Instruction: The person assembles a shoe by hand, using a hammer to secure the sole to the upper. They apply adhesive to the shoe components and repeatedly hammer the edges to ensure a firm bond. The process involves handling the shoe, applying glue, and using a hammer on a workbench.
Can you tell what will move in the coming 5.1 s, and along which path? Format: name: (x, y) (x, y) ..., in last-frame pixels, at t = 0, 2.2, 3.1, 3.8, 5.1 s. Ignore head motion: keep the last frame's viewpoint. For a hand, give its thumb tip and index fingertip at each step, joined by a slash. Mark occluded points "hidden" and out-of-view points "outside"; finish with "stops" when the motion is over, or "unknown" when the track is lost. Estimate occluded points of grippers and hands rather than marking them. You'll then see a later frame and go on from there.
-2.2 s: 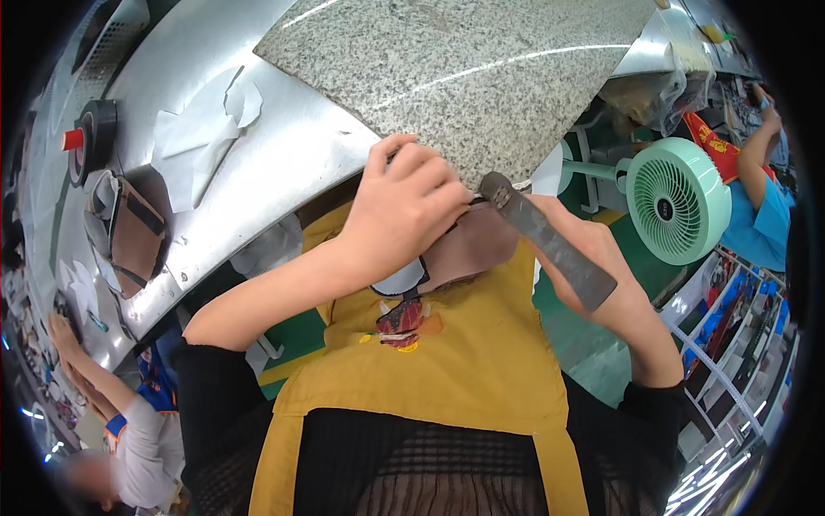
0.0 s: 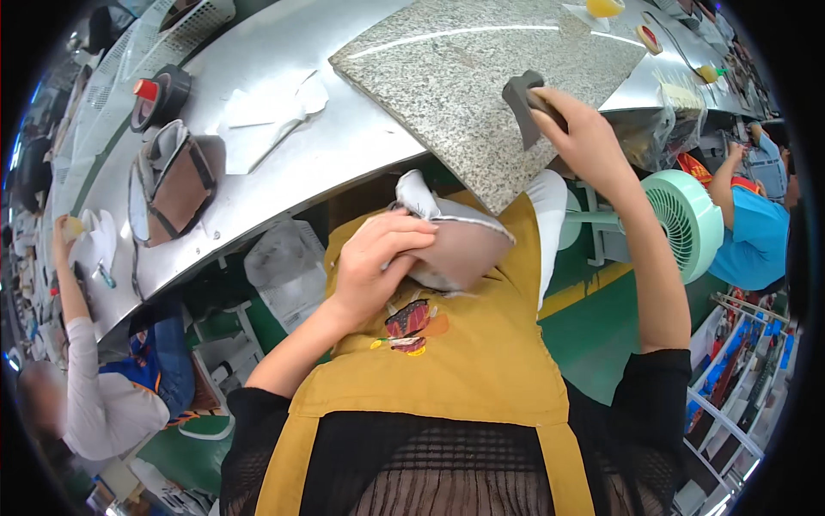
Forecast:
brown shoe upper with grey lining: (451, 243) (152, 316) (37, 178) (64, 176) (248, 28)
brown shoe upper with fleece cuff: hidden (178, 5) (178, 5) (165, 1) outside
left hand: (413, 251)/(427, 240) (86, 358)/(90, 312) unknown
right hand: (533, 114)/(533, 95) (386, 158)/(373, 127) (362, 119)/(350, 97) outside (472, 26)/outside

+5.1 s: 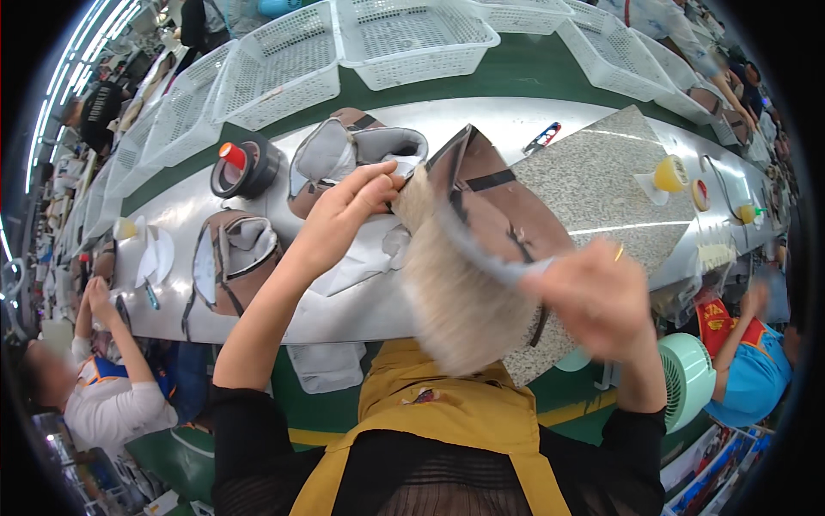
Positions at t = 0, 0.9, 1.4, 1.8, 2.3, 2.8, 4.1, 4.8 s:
brown shoe upper with fleece cuff: (483, 245) (429, 286) (439, 296) (438, 301) (443, 302) (452, 269) (461, 295) (460, 317)
left hand: (384, 182)/(394, 165) (394, 204)/(398, 184) (388, 208)/(396, 198) (388, 208)/(395, 202) (390, 211)/(400, 205) (446, 311)/(465, 272) (428, 280)/(433, 241) (450, 290)/(459, 256)
right hand: (552, 298)/(532, 279) (489, 189)/(479, 178) (490, 183)/(472, 178) (494, 187)/(477, 183) (509, 198)/(495, 199) (511, 196)/(505, 189) (490, 167)/(492, 186) (479, 259)/(496, 244)

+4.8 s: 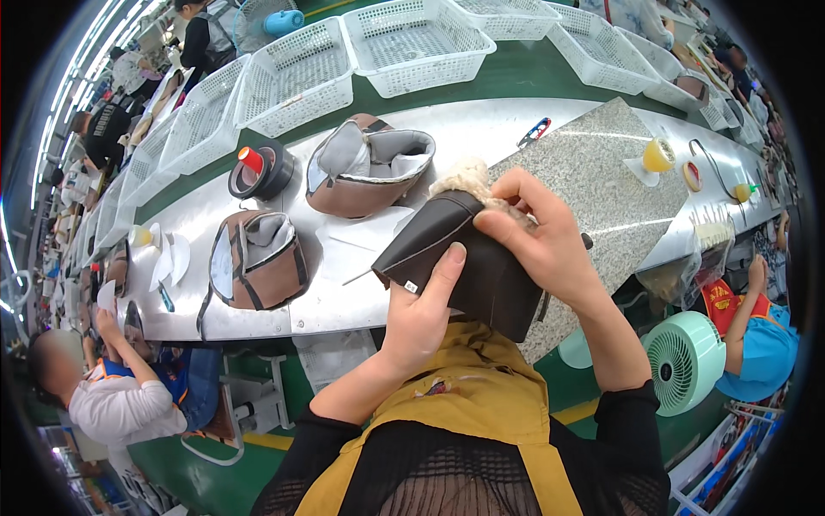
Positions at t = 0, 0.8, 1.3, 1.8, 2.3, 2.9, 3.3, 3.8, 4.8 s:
brown shoe upper with fleece cuff: (467, 252) (469, 251) (468, 248) (463, 240) (464, 237) (478, 242) (492, 225) (471, 207) (461, 239)
left hand: (456, 247)/(461, 222) (459, 246)/(460, 216) (459, 245)/(461, 218) (444, 229)/(450, 203) (483, 302)/(462, 223) (402, 175)/(409, 163) (436, 160)/(436, 167) (395, 186)/(412, 191) (401, 237)/(401, 221)
right hand: (478, 218)/(492, 208) (491, 191)/(492, 203) (496, 184)/(500, 202) (502, 192)/(497, 185) (534, 198)/(515, 159) (497, 140)/(482, 138) (477, 117)/(470, 126) (473, 263)/(464, 244) (531, 223)/(537, 186)

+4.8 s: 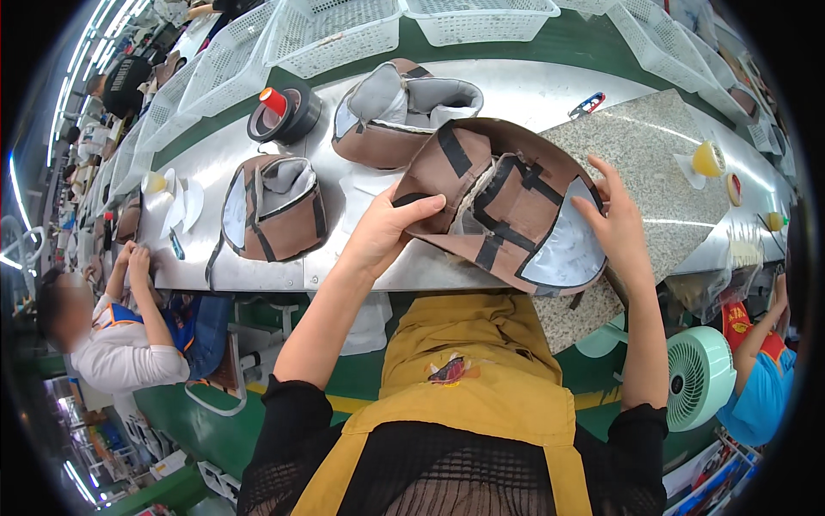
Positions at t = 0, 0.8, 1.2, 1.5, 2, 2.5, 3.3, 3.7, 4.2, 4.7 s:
brown shoe upper with fleece cuff: (503, 206) (506, 214) (511, 225) (531, 252) (543, 240) (557, 242) (534, 214) (540, 233) (530, 235) (471, 224)
left hand: (438, 195)/(439, 177) (436, 198)/(426, 171) (430, 195)/(416, 172) (463, 207)/(467, 178) (459, 167)/(472, 161) (457, 168)/(470, 161) (424, 121)/(464, 127) (440, 141)/(473, 148) (439, 136)/(470, 145) (401, 86)/(436, 118)
right hand: (578, 202)/(589, 163) (584, 211)/(589, 180) (607, 239)/(618, 212) (619, 280)/(625, 256) (621, 275)/(620, 255) (650, 252)/(645, 235) (625, 209)/(615, 196) (621, 213)/(607, 203) (608, 211)/(612, 168) (598, 162)/(573, 148)

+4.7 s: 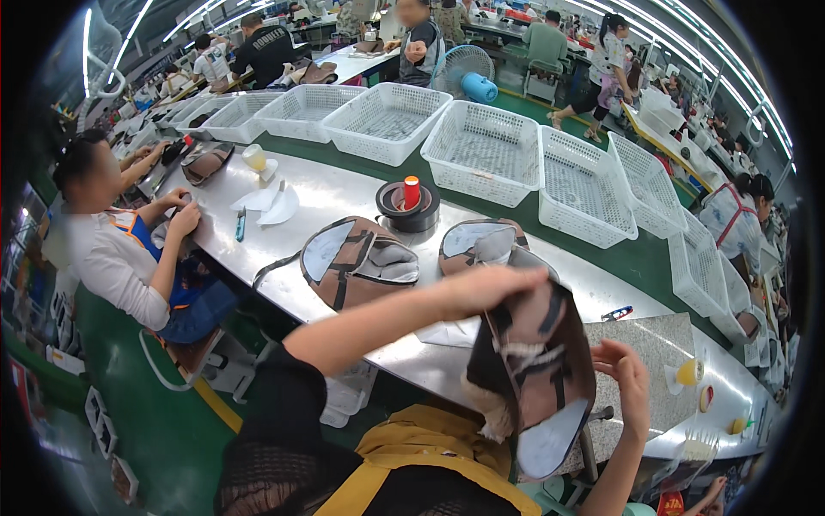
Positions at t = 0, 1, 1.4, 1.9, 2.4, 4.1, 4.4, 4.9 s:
brown shoe upper with grey lining: (487, 250) (542, 186) (511, 247) (354, 67) (316, 108) hidden hidden hidden
brown shoe upper with fleece cuff: (535, 368) (458, 128) (467, 163) (392, 54) (322, 105) hidden hidden hidden
brown shoe upper with grey lining: (360, 261) (360, 261) (360, 261) (360, 261) (360, 261) (586, 341) (574, 356) (574, 356)
left hand: (537, 264)/(537, 292) (467, 140)/(468, 135) (520, 235)/(507, 169) (320, 27)/(320, 42) (314, 156)/(318, 148) (577, 307)/(602, 301) (532, 299)/(550, 285) (496, 345)/(511, 337)
right hand: (613, 357)/(600, 344) (557, 163)/(554, 165) (537, 206)/(533, 181) (639, 271)/(630, 250) (562, 348)/(494, 388) (582, 439)/(596, 424) (602, 435)/(612, 424) (555, 393)/(563, 375)

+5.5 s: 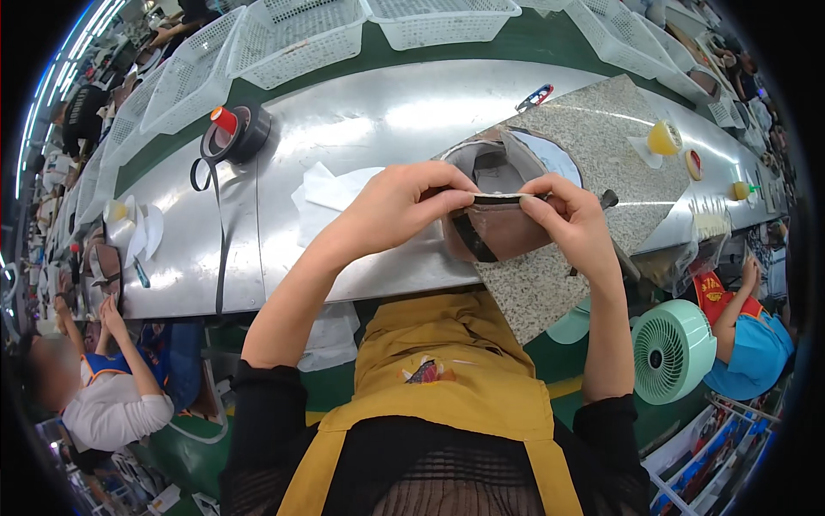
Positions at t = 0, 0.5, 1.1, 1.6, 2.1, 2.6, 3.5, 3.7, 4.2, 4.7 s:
brown shoe upper with grey lining: (509, 193) (514, 201) (515, 202) (519, 203) (518, 205) (494, 206) stops
yellow glue bottle: (664, 138) (664, 138) (664, 138) (664, 138) (664, 138) (664, 138) (655, 130) (642, 117) (696, 157) (627, 202)
left hand: (459, 199)/(467, 194) (458, 191)/(469, 193) (448, 209)/(471, 199) (457, 222)/(483, 202) (457, 270)/(471, 258) (480, 261)/(518, 220) (575, 138)/(572, 132) (601, 140)/(605, 138) (610, 151)/(616, 150) (564, 142)/(558, 135)
right hand: (526, 204)/(525, 199) (535, 195)/(523, 199) (551, 186)/(533, 182) (562, 191)/(545, 191) (534, 246)/(528, 235) (595, 237)/(603, 222) (648, 135)/(662, 113) (632, 123)/(647, 103) (706, 150)/(697, 150) (650, 199)/(622, 181)

